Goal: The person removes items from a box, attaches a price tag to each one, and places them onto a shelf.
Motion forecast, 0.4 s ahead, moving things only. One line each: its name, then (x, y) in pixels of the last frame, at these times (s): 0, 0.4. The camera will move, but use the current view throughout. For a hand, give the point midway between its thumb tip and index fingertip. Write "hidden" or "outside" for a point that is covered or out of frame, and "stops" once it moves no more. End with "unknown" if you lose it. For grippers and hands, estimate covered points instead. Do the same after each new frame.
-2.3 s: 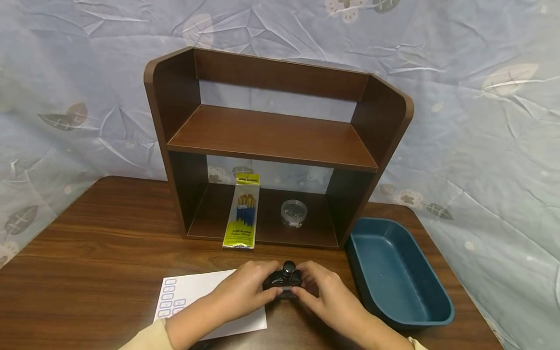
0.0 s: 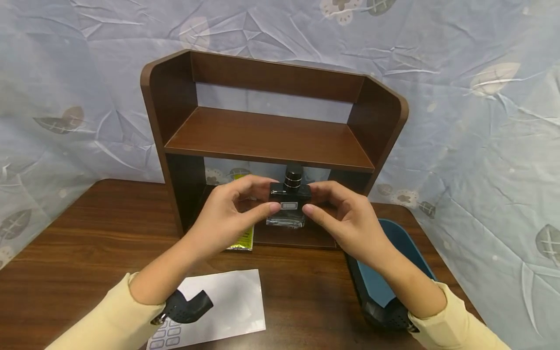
black and clear glass perfume bottle: (290, 201) (287, 166)
left hand: (278, 198) (276, 162)
right hand: (303, 202) (302, 167)

